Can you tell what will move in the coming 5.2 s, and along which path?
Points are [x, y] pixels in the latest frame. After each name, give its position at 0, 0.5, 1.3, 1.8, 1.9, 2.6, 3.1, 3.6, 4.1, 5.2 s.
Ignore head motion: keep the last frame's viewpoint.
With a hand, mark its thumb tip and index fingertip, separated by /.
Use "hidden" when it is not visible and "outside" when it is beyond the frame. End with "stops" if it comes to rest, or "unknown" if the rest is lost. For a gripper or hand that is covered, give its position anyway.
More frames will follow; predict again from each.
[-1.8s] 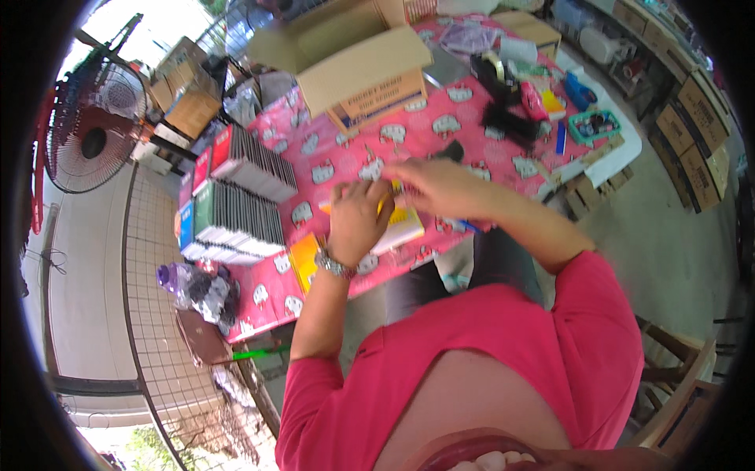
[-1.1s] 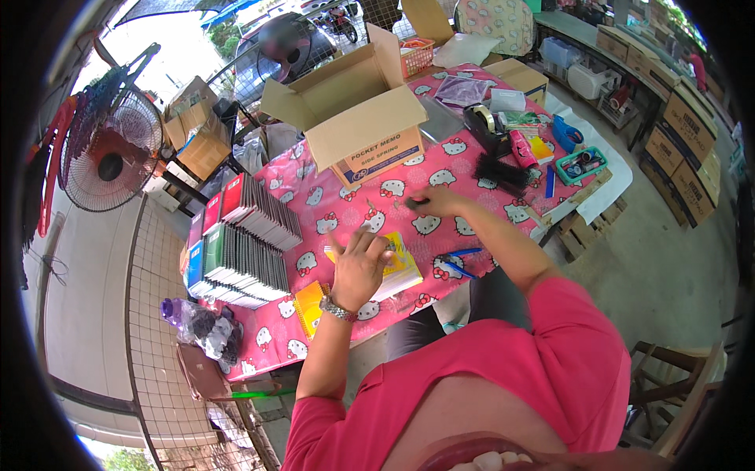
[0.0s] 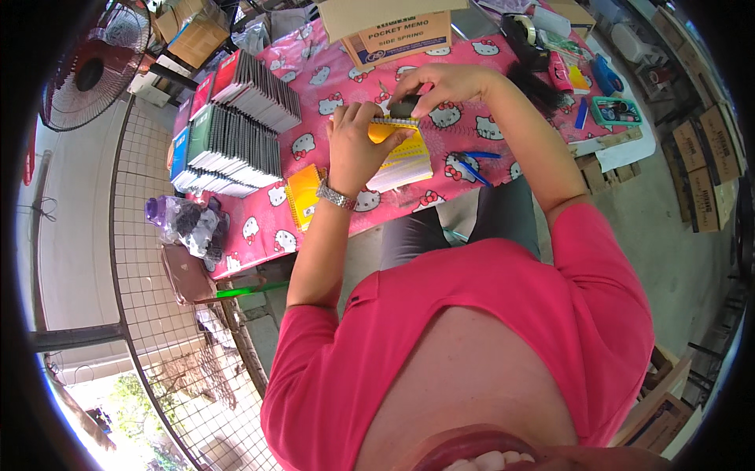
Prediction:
dark green rubber pad: [405, 106] [389, 87] [450, 115] [457, 113] [457, 113] [457, 113] [457, 113] [457, 113] [457, 113] hidden
blue-handled pliers: [473, 164] [473, 164] [473, 164] [410, 135] [384, 131] [369, 137] [455, 118] [484, 159] stops
yellow pocket notebook: [381, 131] [376, 129] [372, 117] [377, 113] [379, 107] [381, 103] [297, 156] [329, 181] [326, 190] [326, 190]
yellow pocket notebook: [402, 151] [402, 151] [402, 151] [402, 151] [402, 151] [402, 151] [402, 151] [402, 151] [383, 141] [381, 131]
black spiral coil: [395, 121] [377, 114] [368, 98] [373, 96] [374, 93] [374, 93] [279, 153] [288, 174] [298, 199] [298, 199]
left hand: [404, 135]/[378, 118] [373, 128]/[355, 114] [350, 117]/[345, 118] [354, 114]/[350, 119] [357, 115]/[351, 119] [351, 126]/[349, 117] [280, 187]/[275, 185] [342, 169]/[336, 151] [388, 170]/[395, 160] [387, 132]/[387, 121]
right hand: [420, 110]/[387, 101] [386, 96]/[363, 91] [446, 143]/[451, 115] [417, 157]/[419, 119] [395, 157]/[395, 117] [378, 151]/[374, 119] [438, 141]/[440, 119] [533, 96]/[533, 88] [527, 94]/[524, 87] [422, 123]/[413, 112]

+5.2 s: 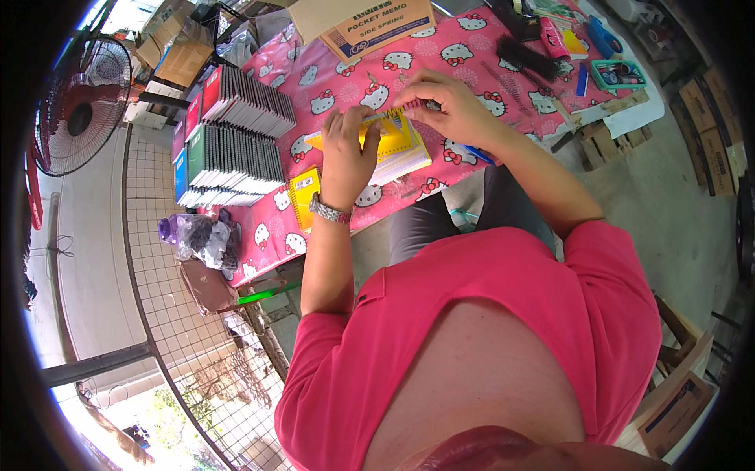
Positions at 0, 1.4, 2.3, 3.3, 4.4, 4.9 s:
dark green rubber pad: hidden [396, 92] [372, 88] [435, 111] stops
blue-handled pliers: [477, 153] [477, 153] [477, 153] [380, 147] [470, 148] [470, 148]
yellow pocket notebook: [360, 130] [374, 130] [365, 128] [377, 107] [312, 195] [312, 195]
black spiral coil: [403, 107] [415, 128] [364, 115] [367, 97] hidden hidden
black spiral coil: hidden hidden hidden hidden [475, 84] [447, 93]
left hand: [374, 126]/[371, 115] [392, 134]/[371, 119] [358, 128]/[340, 122] [347, 137]/[339, 119] [330, 139]/[325, 124] [370, 150]/[375, 139]
right hand: [408, 112]/[397, 102] [404, 91]/[382, 95] [373, 96]/[350, 97] [388, 165]/[375, 129] [474, 91]/[479, 78] [442, 90]/[432, 80]

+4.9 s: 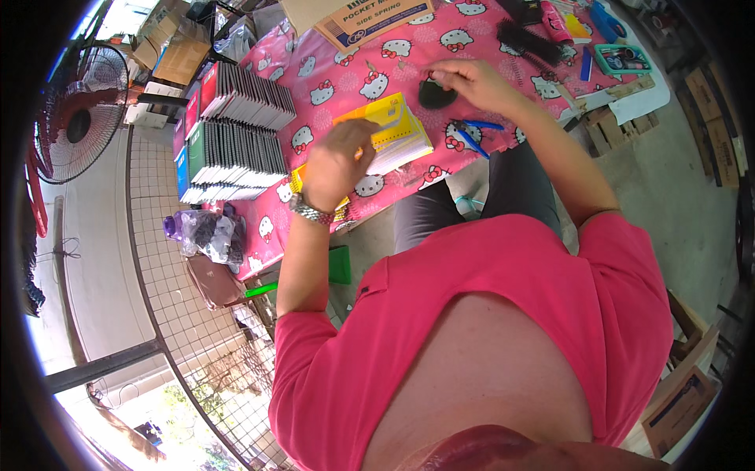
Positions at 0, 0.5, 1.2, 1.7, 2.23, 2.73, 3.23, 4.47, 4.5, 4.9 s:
dark green rubber pad: [435, 95] [435, 95] [435, 95] [423, 90] [410, 83] [396, 78] [387, 65] [349, 72] [354, 77] [458, 74]
yellow pocket notebook: [372, 119] [359, 111] [357, 107] [367, 117] [362, 109] [372, 110] [367, 112] [367, 101] [367, 101] [367, 94]
black spiral coil: [446, 79] [405, 80] [402, 78] [420, 100] [437, 101] [423, 104] [392, 96] [377, 83] [365, 88] [362, 75]
left hand: [368, 139]/[372, 128] [387, 97]/[364, 91] [386, 96]/[369, 80] [372, 105]/[369, 95] [377, 110]/[359, 96] [394, 111]/[367, 98] [385, 105]/[355, 93] [355, 101]/[338, 95] [355, 100]/[338, 95] [337, 101]/[334, 101]
right hand: [440, 76]/[429, 66] [400, 86]/[387, 75] [393, 88]/[382, 70] [395, 83]/[373, 82] [397, 80]/[398, 70] [399, 73]/[378, 70] [401, 42]/[355, 48] [362, 55]/[336, 61] [362, 66]/[343, 69] [463, 126]/[463, 100]

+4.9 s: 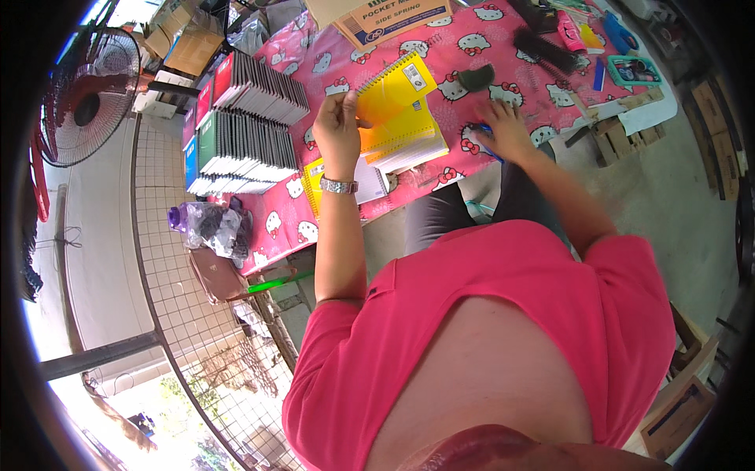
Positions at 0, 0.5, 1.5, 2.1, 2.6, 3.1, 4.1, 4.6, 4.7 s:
blue-handled pliers: [485, 135] [391, 128] [498, 126] stops
yellow pocket notebook: [368, 180] [368, 180] [368, 180] [374, 200] [318, 179] hidden hidden hidden hidden
yellow pocket notebook: [393, 89] [398, 92] [316, 180] [307, 180] [265, 189] [331, 176] [324, 174] [323, 183] [323, 183]
black spiral coil: [385, 72] [392, 77] [298, 181] [296, 182] [250, 195] [280, 184] [341, 165] hidden hidden
left hand: [358, 96]/[355, 96] [363, 109]/[359, 99] [304, 191]/[304, 196] [298, 198]/[298, 200] [263, 211]/[260, 214] [354, 184]/[328, 171] [311, 187]/[309, 173] [360, 147]/[348, 131] [397, 139]/[389, 120]
right hand: [479, 130]/[479, 104] [401, 144]/[393, 104] [415, 204]/[402, 178] [400, 219]/[384, 204] [342, 230]/[333, 207] [527, 56]/[533, 50] [336, 189]/[344, 175] [485, 31]/[488, 26] [487, 47]/[493, 41]

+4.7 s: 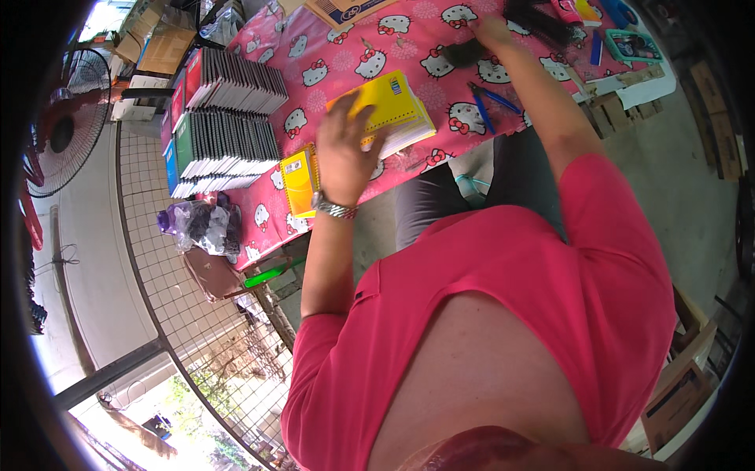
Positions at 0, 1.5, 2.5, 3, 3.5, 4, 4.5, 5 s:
dark green rubber pad: [464, 53] [464, 53] [394, 68] [378, 79] [351, 62] [461, 54] stops
blue-handled pliers: [488, 101] [488, 101] [488, 101] [488, 101] [488, 101] [470, 103] [342, 151] [343, 152]
yellow pocket notebook: [375, 105] [369, 108] [367, 108] [363, 108] [362, 104] [358, 89] [361, 88] [349, 85]
black spiral coil: hidden [398, 85] [414, 93] [395, 91] [361, 86] [346, 72] [352, 75] [339, 76]
left hand: [373, 133]/[362, 114] [388, 97]/[376, 84] [387, 105]/[360, 92] [386, 106]/[355, 91] [348, 103]/[326, 96] [321, 104]/[319, 99] [330, 117]/[322, 106] [322, 124]/[314, 113]
right hand: [464, 20]/[470, 14] [399, 80]/[385, 65] [410, 72]/[357, 63] [403, 79]/[355, 69] [366, 70]/[330, 67] [467, 104]/[474, 73] [377, 154]/[355, 114] [374, 154]/[350, 115]

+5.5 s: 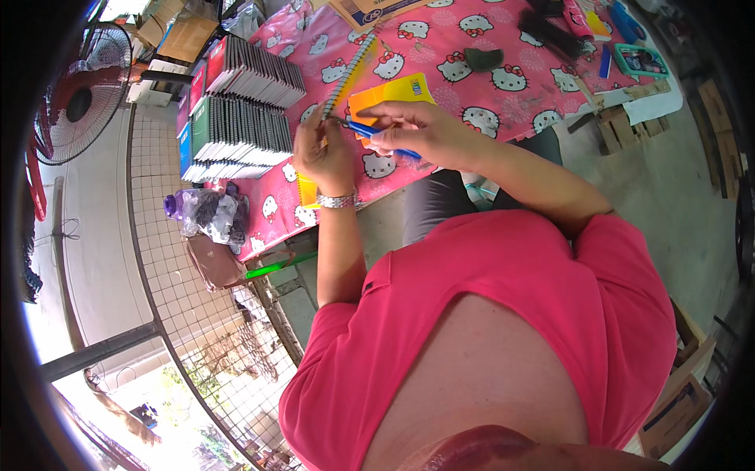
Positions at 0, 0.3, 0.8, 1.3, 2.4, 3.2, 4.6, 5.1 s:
dark green rubber pad: [484, 58] [484, 58] [484, 58] [484, 58] [484, 58] [473, 60] [405, 63] [412, 46]
blue-handled pliers: [372, 133] [482, 104] [488, 113] stops
yellow pocket notebook: [352, 77] [285, 166] [316, 161] stops
yellow pocket notebook: [392, 98] [392, 98] [392, 98] [400, 84] [400, 88] [405, 81] [391, 93] [392, 85]
black spiral coil: [348, 73] [288, 159] hidden hidden hidden hidden hidden hidden
black spiral coil: hidden hidden hidden hidden [422, 80] [441, 70] [406, 87] [385, 77]
left hand: [323, 119]/[316, 108] [269, 139]/[275, 134] [381, 118]/[377, 98] [389, 93]/[392, 81] [403, 96]/[397, 81] [405, 102]/[403, 87] [389, 98]/[364, 84] [371, 90]/[356, 86]
right hand: [380, 139]/[366, 126] [481, 114]/[478, 89] [546, 48]/[547, 37] [519, 28]/[516, 16] [432, 88]/[421, 72] [463, 57]/[475, 45] [394, 74]/[376, 74] [413, 61]/[412, 52]

